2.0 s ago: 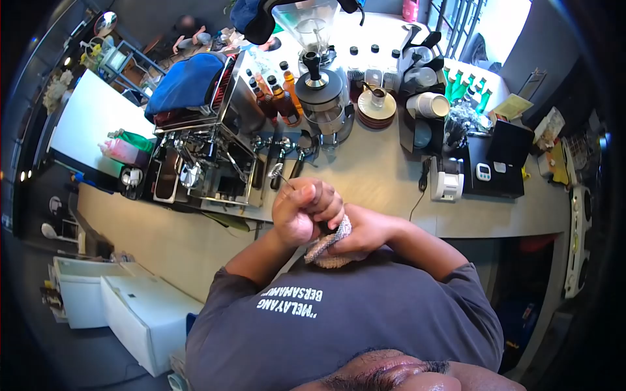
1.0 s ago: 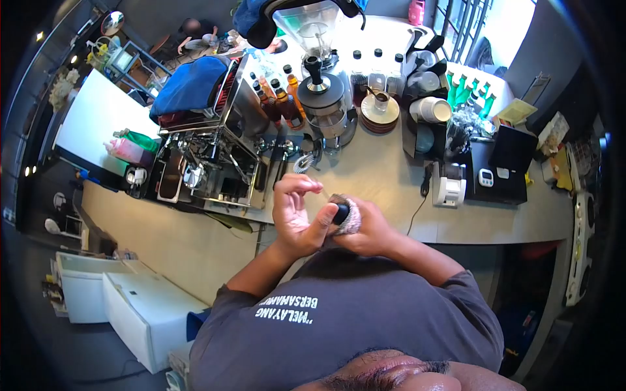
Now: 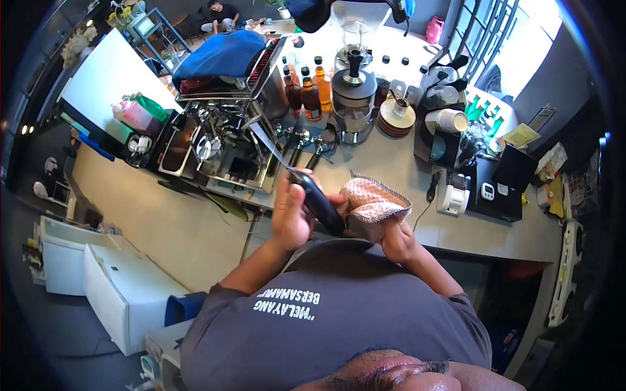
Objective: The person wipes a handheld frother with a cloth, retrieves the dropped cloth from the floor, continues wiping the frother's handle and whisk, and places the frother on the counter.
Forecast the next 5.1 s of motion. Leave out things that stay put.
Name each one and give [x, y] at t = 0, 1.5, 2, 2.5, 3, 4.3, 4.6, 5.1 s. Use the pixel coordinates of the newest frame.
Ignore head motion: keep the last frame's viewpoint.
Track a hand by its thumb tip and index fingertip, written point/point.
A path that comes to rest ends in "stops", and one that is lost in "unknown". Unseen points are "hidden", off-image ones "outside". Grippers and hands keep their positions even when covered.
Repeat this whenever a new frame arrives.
black handheld milk frother: [309, 194] [269, 317] [472, 389] outside [421, 367] [383, 214] [413, 215] [430, 212]
pink woven cloth with gray edging: [373, 206] [254, 324] outside outside [450, 375] [416, 205] [442, 199] [461, 191]
left hand: [295, 188]/[310, 175] [270, 334]/[281, 324] outside/[424, 389] outside [415, 375]/[439, 365] [396, 241]/[402, 222] [422, 245]/[425, 228] [443, 229]/[440, 211]
right hand: [381, 214]/[360, 201] [285, 336]/[275, 315] outside outside [462, 375]/[470, 365] [463, 233]/[421, 210] [451, 195]/[441, 191] [463, 178]/[455, 173]

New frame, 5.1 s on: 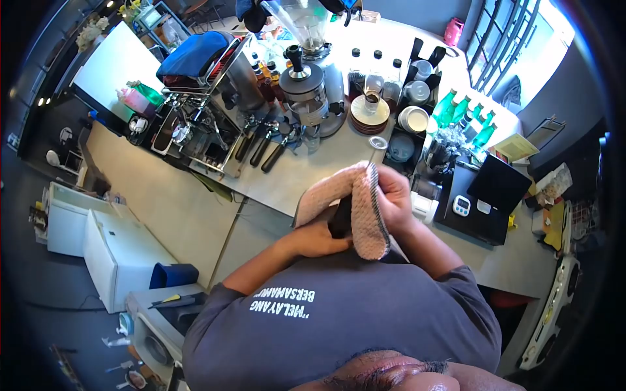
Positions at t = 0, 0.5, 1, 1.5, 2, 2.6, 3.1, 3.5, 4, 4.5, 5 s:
black handheld milk frother: [341, 216] [327, 206] [236, 194] [229, 204] [279, 229] [319, 276] [240, 321] [191, 357] [178, 346] [215, 318] [270, 261]
pink woven cloth with gray edging: [356, 198] [333, 185] [229, 177] [212, 186] [274, 220] [342, 243] [222, 309] [165, 347] [161, 337] [198, 306] [281, 236]
left hand: [352, 238]/[357, 217] [327, 231]/[341, 211] [237, 215]/[254, 195] [231, 221]/[239, 216] [274, 252]/[280, 247] [319, 296]/[321, 289] [247, 335]/[246, 320] [199, 363]/[185, 344] [192, 359]/[186, 351] [226, 329]/[227, 312] [281, 275]/[281, 261]
right hand: [361, 183]/[351, 175] [341, 166]/[331, 156] [234, 169]/[231, 164] [218, 175]/[215, 173] [289, 211]/[283, 201] [358, 248]/[355, 244] [216, 311]/[214, 279] [158, 341]/[157, 340] [166, 342]/[159, 338] [207, 306]/[194, 301] [287, 239]/[275, 236]

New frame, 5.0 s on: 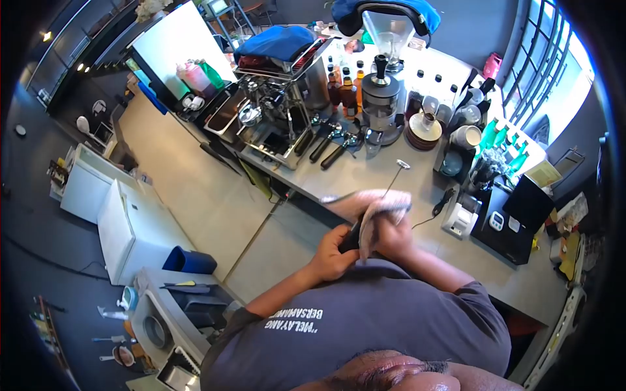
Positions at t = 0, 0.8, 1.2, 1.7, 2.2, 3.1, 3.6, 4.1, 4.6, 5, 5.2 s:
black handheld milk frother: [352, 236] [396, 211] [242, 226] [227, 241] [283, 228] [382, 194] [322, 126] [319, 134] [288, 155] [346, 185] [384, 180]
pink woven cloth with gray edging: [372, 209] [398, 221] [264, 234] [244, 249] [318, 259] [394, 229] [335, 165] [326, 167] [303, 184] [350, 207] [394, 220]
left hand: [361, 251]/[362, 237] [377, 224]/[389, 208] [247, 222]/[252, 215] [188, 198]/[198, 223] [275, 195]/[278, 216] [414, 207]/[395, 203] [340, 125]/[332, 136] [323, 130]/[318, 129] [281, 113]/[272, 127] [348, 165]/[347, 166] [387, 185]/[382, 169]
right hand: [376, 213]/[367, 208] [379, 231]/[377, 221] [247, 248]/[246, 240] [228, 266]/[232, 254] [291, 271]/[298, 259] [379, 241]/[375, 226] [344, 192]/[332, 160] [317, 165]/[325, 152] [298, 188]/[296, 177] [342, 204]/[340, 192] [372, 209]/[370, 198]

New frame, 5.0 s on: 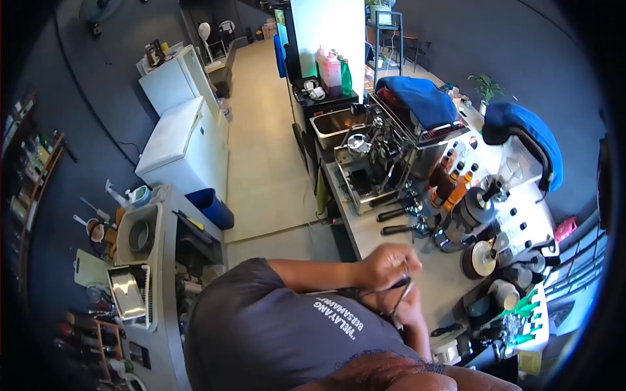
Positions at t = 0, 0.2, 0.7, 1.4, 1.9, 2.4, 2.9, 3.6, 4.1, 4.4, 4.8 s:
black handheld milk frother: [399, 282] [429, 301] [445, 302] [356, 284] [302, 268] [356, 307] [407, 331] [417, 301] [400, 207] [367, 242] [422, 285]
pink woven cloth with gray edging: [387, 301] [409, 333] [449, 342] [400, 312] [352, 279] [383, 312] [435, 329] [436, 315] [376, 211] [403, 215] [448, 267]
left hand: [414, 270]/[412, 269] [429, 310]/[435, 293] [445, 318]/[452, 301] [326, 305]/[343, 302] [295, 263]/[314, 271] [341, 313]/[362, 307] [390, 332]/[411, 332] [414, 305]/[410, 311] [390, 212]/[402, 220] [383, 232]/[411, 231] [416, 279]/[428, 292]
right hand: [384, 295]/[390, 283] [402, 314]/[407, 304] [445, 345]/[451, 327] [370, 296]/[372, 290] [372, 289]/[377, 273] [396, 317]/[396, 305] [441, 329]/[439, 325] [425, 318]/[426, 312] [351, 248]/[385, 220] [381, 238]/[418, 222] [439, 287]/[446, 272]

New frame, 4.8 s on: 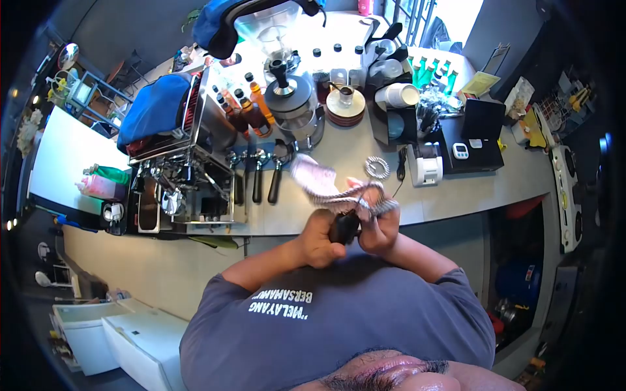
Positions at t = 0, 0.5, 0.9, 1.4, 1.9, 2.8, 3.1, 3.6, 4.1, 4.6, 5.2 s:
black handheld milk frother: [345, 226] [307, 182] [294, 192] [273, 198] [233, 238] [252, 357] outside outside outside [291, 359] [385, 283]
pink woven cloth with gray edging: [337, 190] [342, 162] [338, 175] [321, 212] [281, 255] [281, 374] [290, 387] outside outside [326, 375] [406, 288]
left hand: [334, 241]/[356, 213] [330, 192]/[320, 176] [324, 196]/[308, 180] [300, 217]/[295, 196] [248, 264]/[247, 245] [267, 376]/[260, 356] outside outside outside [330, 380]/[322, 372] [392, 294]/[380, 277]
right hand: [357, 211]/[342, 193] [366, 183]/[348, 191] [356, 200]/[333, 195] [339, 219]/[318, 213] [270, 267]/[274, 217] [300, 372]/[287, 372] outside/[263, 380] outside outside [323, 377]/[306, 359] [394, 306]/[387, 301]

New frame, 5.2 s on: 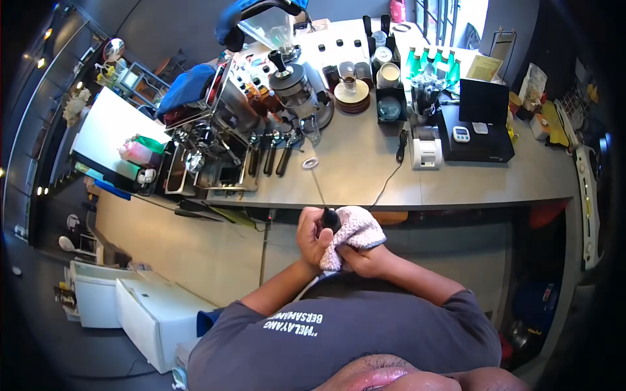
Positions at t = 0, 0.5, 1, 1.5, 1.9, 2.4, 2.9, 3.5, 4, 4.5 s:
black handheld milk frother: [330, 219] [296, 151] [253, 110] [243, 95] [268, 128] [321, 149] [323, 123] [352, 166] [372, 175] [376, 169]
pink woven cloth with gray edging: [354, 233] [336, 172] [281, 118] [270, 114] [319, 127] [343, 121] [347, 135] [375, 137] [378, 134] [373, 131]
left hand: [334, 230]/[327, 214] [308, 149]/[306, 150] [258, 108]/[260, 111] [244, 83]/[247, 89] [280, 124]/[271, 117] [320, 133]/[339, 145] [344, 148]/[347, 145] [343, 148]/[360, 162] [366, 158]/[379, 172] [371, 169]/[376, 178]
right hand: [340, 249]/[333, 242] [314, 197]/[314, 166] [251, 134]/[260, 122] [244, 127]/[257, 118] [293, 145]/[298, 123] [323, 145]/[322, 131] [337, 167]/[328, 149] [376, 139]/[367, 133] [379, 142]/[369, 130] [389, 136]/[376, 119]

